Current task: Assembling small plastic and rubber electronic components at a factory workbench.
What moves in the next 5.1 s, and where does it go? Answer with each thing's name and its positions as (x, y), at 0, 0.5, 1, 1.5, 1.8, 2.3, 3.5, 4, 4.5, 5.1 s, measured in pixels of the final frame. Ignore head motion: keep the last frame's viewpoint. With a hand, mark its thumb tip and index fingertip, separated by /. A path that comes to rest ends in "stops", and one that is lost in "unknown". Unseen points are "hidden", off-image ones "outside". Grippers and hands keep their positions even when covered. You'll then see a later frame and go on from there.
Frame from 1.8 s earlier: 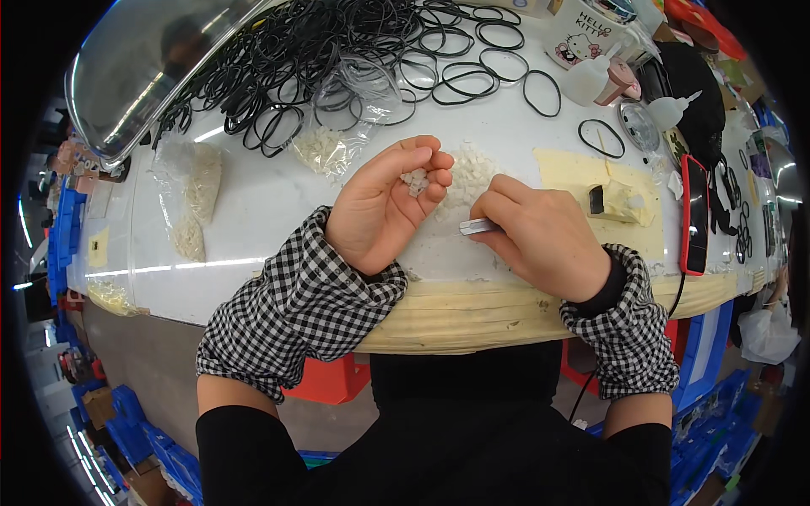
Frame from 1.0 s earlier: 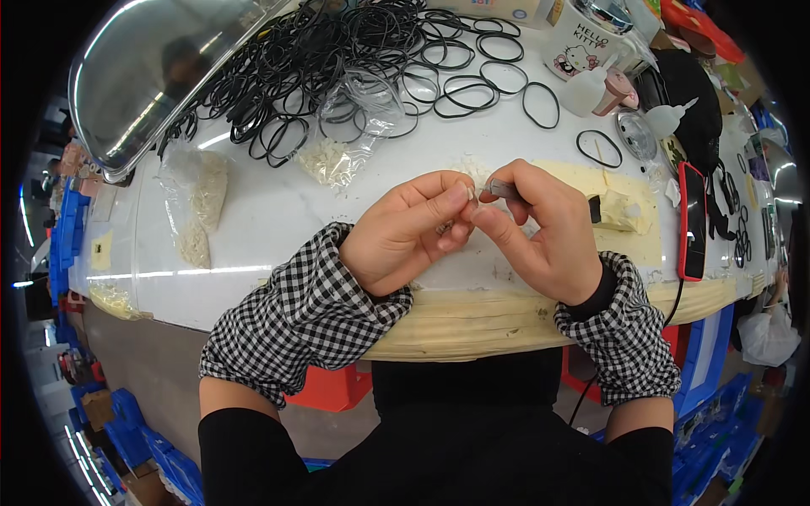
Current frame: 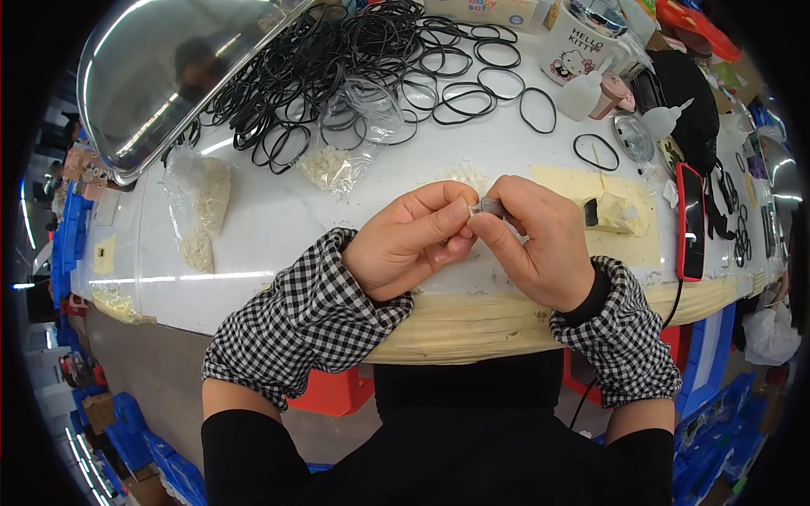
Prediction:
small metal trimming blade: (490, 207) (494, 210) (510, 191) (476, 213) (506, 190) (519, 205) (528, 198) (535, 199) (528, 202) (496, 197)
handful of small white plastic parts: hidden hidden (430, 206) (412, 196) (427, 214) hidden hidden hidden hidden hidden
left hand: (457, 199)/(479, 212) (457, 202)/(464, 215) (427, 177)/(444, 181) (408, 171)/(421, 165) (440, 176)/(461, 185) (457, 193)/(478, 201) (460, 198)/(468, 209) (459, 194)/(470, 207) (460, 195)/(467, 202) (453, 187)/(473, 210)
right hand: (471, 221)/(500, 216) (471, 225)/(500, 220) (486, 207)/(510, 207) (480, 224)/(489, 210) (491, 202)/(497, 189) (503, 210)/(487, 190) (488, 212)/(487, 197) (489, 210)/(487, 198) (487, 213)/(492, 204) (466, 218)/(503, 208)

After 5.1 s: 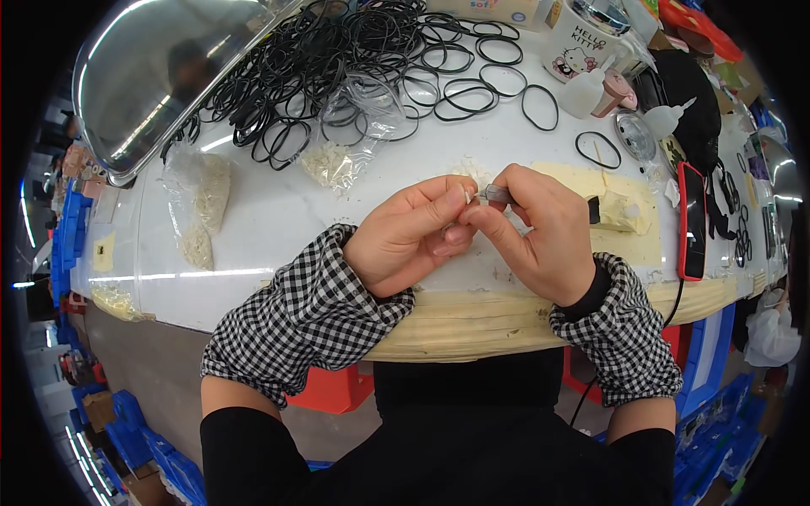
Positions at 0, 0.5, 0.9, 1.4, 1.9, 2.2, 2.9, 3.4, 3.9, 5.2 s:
small metal trimming blade: (499, 195) (493, 201) (494, 206) (507, 194) (483, 219) (512, 188) (515, 221) (514, 217) (505, 198) (491, 206)
handful of small white plastic parts: hidden hidden hidden (440, 210) (414, 193) hidden hidden hidden hidden hidden
tiny white plastic part: (470, 197) (475, 204) (475, 209) (458, 182) hidden hidden hidden hidden hidden hidden
left hand: (455, 184)/(475, 207) (457, 190)/(483, 211) (459, 196)/(474, 215) (440, 178)/(456, 188) (413, 168)/(425, 160) (449, 180)/(468, 185) (461, 190)/(483, 201) (456, 187)/(472, 202) (453, 180)/(472, 202) (457, 191)/(478, 211)
right hand: (468, 216)/(505, 205) (468, 217)/(504, 213) (469, 221)/(506, 220) (482, 209)/(517, 212) (491, 233)/(500, 218) (497, 204)/(505, 189) (503, 205)/(497, 191) (503, 210)/(493, 193) (477, 213)/(494, 195) (469, 219)/(504, 213)

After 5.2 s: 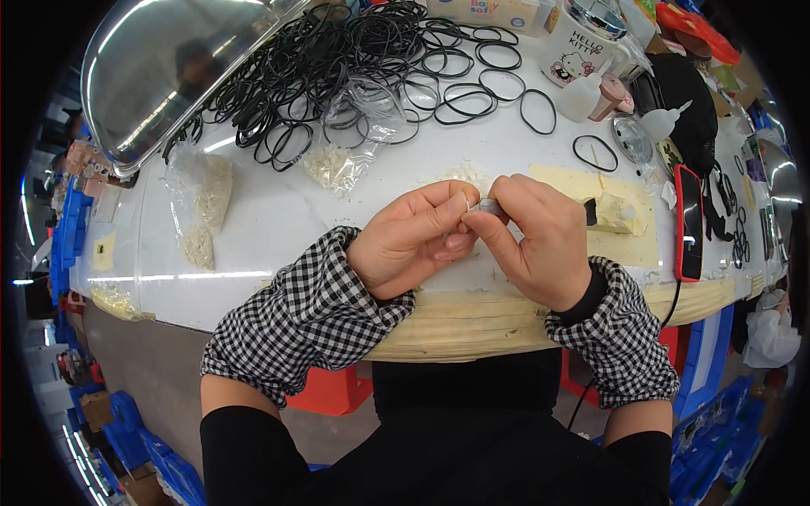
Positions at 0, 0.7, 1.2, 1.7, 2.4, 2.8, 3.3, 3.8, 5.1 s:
small metal trimming blade: (489, 207) (484, 224) (519, 195) (515, 230) (500, 195) (491, 200) (491, 203) stops
handful of small white plastic parts: hidden (419, 200) (430, 216) (441, 234) hidden hidden hidden hidden (440, 224)
left hand: (455, 193)/(475, 212) (419, 175)/(436, 169) (461, 201)/(478, 214) (455, 193)/(474, 212) (452, 187)/(468, 203) (452, 191)/(470, 197) (452, 191)/(470, 201) (456, 196)/(470, 198) (446, 176)/(468, 196)
right hand: (467, 220)/(502, 214) (493, 234)/(501, 219) (487, 209)/(494, 197) (499, 209)/(493, 196) (471, 215)/(501, 206) (467, 214)/(502, 210) (467, 215)/(501, 214) (468, 217)/(502, 215) (490, 209)/(487, 192)

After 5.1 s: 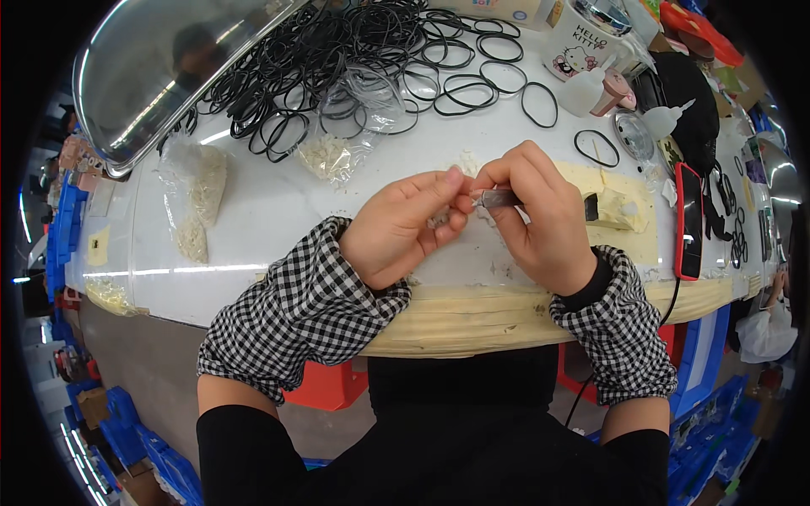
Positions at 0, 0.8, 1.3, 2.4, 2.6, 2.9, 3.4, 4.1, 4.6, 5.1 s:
small metal trimming blade: (499, 199) (502, 186) (490, 191) (489, 200) (490, 200) (490, 201) (512, 185) (504, 190) (521, 209) (519, 214)
tiny white plastic part: hidden (471, 189) (472, 193) (475, 203) (475, 204) (474, 205) hidden hidden hidden hidden
left hand: (447, 168)/(468, 189) (454, 177)/(467, 198) (452, 178)/(471, 192) (454, 184)/(470, 204) (454, 185)/(470, 203) (453, 186)/(468, 203) (439, 168)/(460, 177) (448, 170)/(463, 183) (464, 186)/(481, 194) (459, 182)/(479, 191)
right hand: (491, 202)/(488, 185) (474, 206)/(500, 192) (467, 206)/(500, 201) (465, 215)/(497, 207) (465, 216)/(498, 207) (465, 217)/(498, 208) (486, 204)/(507, 202) (496, 201)/(497, 185) (510, 208)/(476, 175) (501, 207)/(474, 171)

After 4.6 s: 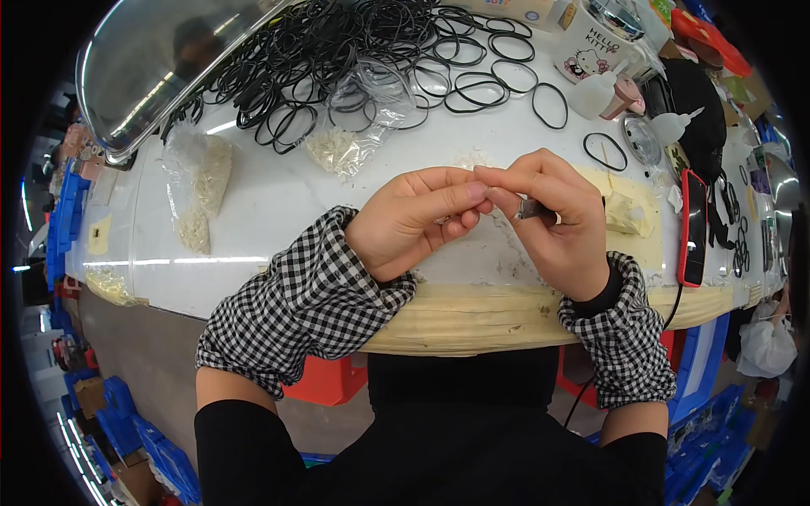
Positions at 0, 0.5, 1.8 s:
small metal trimming blade: (530, 209) (528, 213) (502, 199)
right hand: (518, 207)/(486, 173) (510, 206)/(485, 169) (481, 212)/(513, 218)

